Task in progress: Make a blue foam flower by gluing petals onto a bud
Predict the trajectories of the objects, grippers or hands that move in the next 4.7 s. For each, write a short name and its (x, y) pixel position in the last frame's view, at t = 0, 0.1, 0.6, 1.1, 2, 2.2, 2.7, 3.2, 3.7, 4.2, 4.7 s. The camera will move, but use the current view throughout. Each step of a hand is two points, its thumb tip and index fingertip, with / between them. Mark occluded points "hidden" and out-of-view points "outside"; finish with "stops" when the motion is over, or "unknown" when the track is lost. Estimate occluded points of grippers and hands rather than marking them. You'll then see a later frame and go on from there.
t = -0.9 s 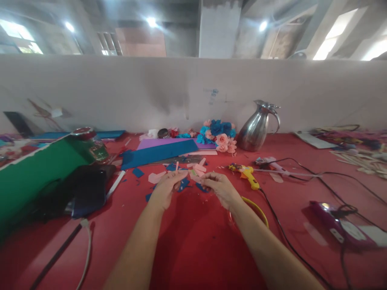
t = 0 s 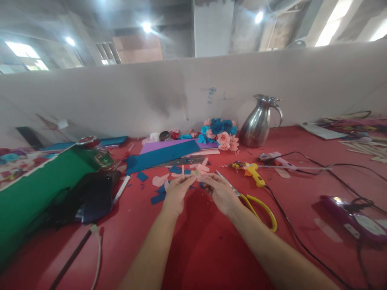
flower bud on thin stem: (183, 171) (182, 171) (189, 167) (197, 170) (201, 174) (201, 175) (202, 175) (202, 176) (203, 177) (203, 179) (205, 181)
pink foam petal: (198, 177) (199, 177) (207, 173) (205, 172) (204, 173) (204, 174) (203, 174) (204, 175) (204, 176) (204, 178) (205, 181)
left hand: (198, 177)/(196, 178) (198, 176)/(196, 177) (194, 174)/(195, 172) (199, 177)/(196, 177) (198, 178)/(200, 178) (199, 179)/(200, 175) (201, 180)/(201, 177) (200, 180)/(201, 179) (201, 181)/(202, 180) (201, 180)/(200, 182) (202, 185)/(203, 186)
right hand: (203, 179)/(203, 178) (203, 178)/(203, 177) (212, 170)/(212, 171) (208, 173)/(207, 173) (210, 174)/(209, 175) (209, 174)/(208, 175) (209, 175)/(207, 176) (209, 176)/(206, 177) (208, 176)/(207, 178) stops

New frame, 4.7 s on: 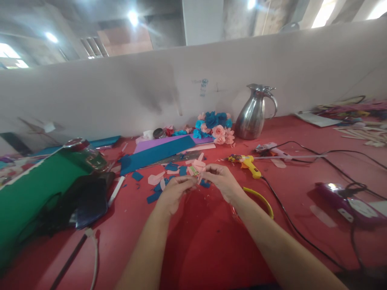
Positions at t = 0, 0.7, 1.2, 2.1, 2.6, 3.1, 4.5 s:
flower bud on thin stem: (200, 177) (194, 172) stops
pink foam petal: (200, 176) (194, 172) stops
right hand: (201, 173)/(202, 177) (195, 182)/(192, 183) (196, 185)/(192, 190) (192, 185)/(189, 190) (193, 186)/(189, 190) (193, 187)/(188, 190) (193, 183)/(190, 187)

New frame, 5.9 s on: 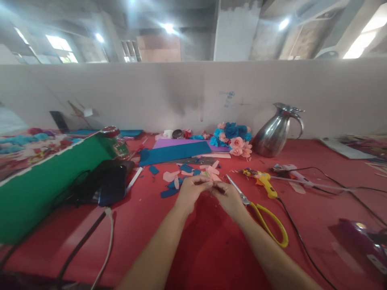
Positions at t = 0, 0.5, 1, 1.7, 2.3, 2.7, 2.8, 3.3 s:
yellow hot glue gun: (264, 181) (264, 181) (264, 181) (264, 181) (264, 181) (264, 178) (263, 176) (260, 168)
flower bud on thin stem: (209, 176) (170, 159) (161, 159) (196, 175) (202, 175) (204, 178) (203, 179) (200, 178)
blue foam petal: hidden (195, 183) (195, 183) (214, 181) (207, 197) stops
left hand: (213, 183)/(212, 184) (174, 163)/(173, 168) (167, 162)/(166, 168) (212, 181)/(210, 181) (216, 185)/(213, 183) (213, 190)/(209, 188) (213, 192)/(209, 189) (209, 189)/(205, 187)
right hand: (209, 187)/(206, 191) (210, 190)/(206, 189) (191, 192)/(191, 184) (218, 179)/(219, 175) (212, 189)/(212, 180) (265, 188)/(270, 185) (266, 187)/(272, 187) (255, 172)/(252, 174)

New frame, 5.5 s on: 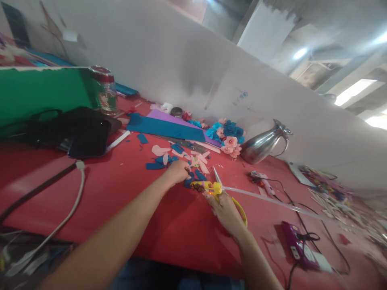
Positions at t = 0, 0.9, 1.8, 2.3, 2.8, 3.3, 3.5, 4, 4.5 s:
yellow hot glue gun: (213, 189) hidden (238, 176) stops
flower bud on thin stem: (183, 164) (184, 153) (185, 149) (190, 155) (202, 150) (209, 162) (207, 160) (206, 161) (213, 161)
blue foam petal: (189, 183) (189, 183) (191, 164) (197, 164) (212, 163) (215, 161) (216, 161) (215, 161) (211, 163)
left hand: (189, 179)/(191, 176) (189, 164)/(189, 163) (195, 162)/(192, 156) (201, 167)/(198, 158) (205, 157)/(201, 160) (212, 167)/(206, 166) (210, 167)/(204, 166) (211, 168)/(204, 168) (214, 170)/(209, 167)

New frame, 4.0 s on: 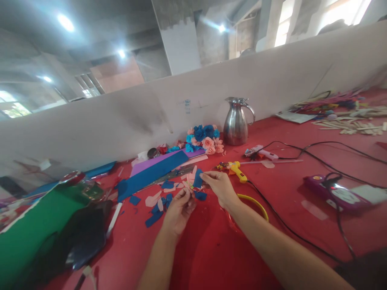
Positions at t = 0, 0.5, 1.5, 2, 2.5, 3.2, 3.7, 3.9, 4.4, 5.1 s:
flower bud on thin stem: (187, 188) (193, 183) stops
right hand: (200, 174)/(197, 177) (197, 177)/(195, 179) (197, 178)/(195, 180) (197, 179)/(195, 181) (196, 181)/(197, 182) (193, 187)/(193, 184) (193, 186)/(192, 186) stops

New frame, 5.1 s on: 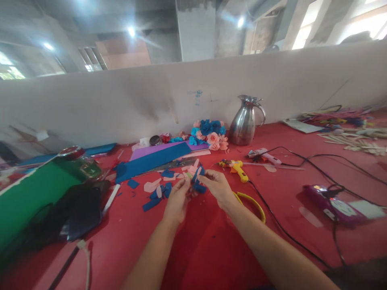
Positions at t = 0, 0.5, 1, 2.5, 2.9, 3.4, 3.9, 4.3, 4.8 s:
flower bud on thin stem: (195, 176) (195, 178) (196, 177) (188, 172) (188, 173) (186, 175) stops
blue foam petal: (199, 174) (198, 176) (199, 176) (188, 172) (187, 172) (186, 174) (184, 176) (185, 177) (186, 177)
left hand: (193, 178)/(194, 181) (196, 184)/(194, 184) (198, 183)/(198, 186) (192, 180)/(190, 179) (192, 181)/(189, 182) (191, 182)/(188, 184) (192, 184)/(189, 187) stops
right hand: (197, 176)/(196, 178) (197, 178)/(196, 180) (197, 177)/(197, 181) (192, 186)/(191, 187) (192, 185)/(190, 187) (190, 187)/(189, 189) stops

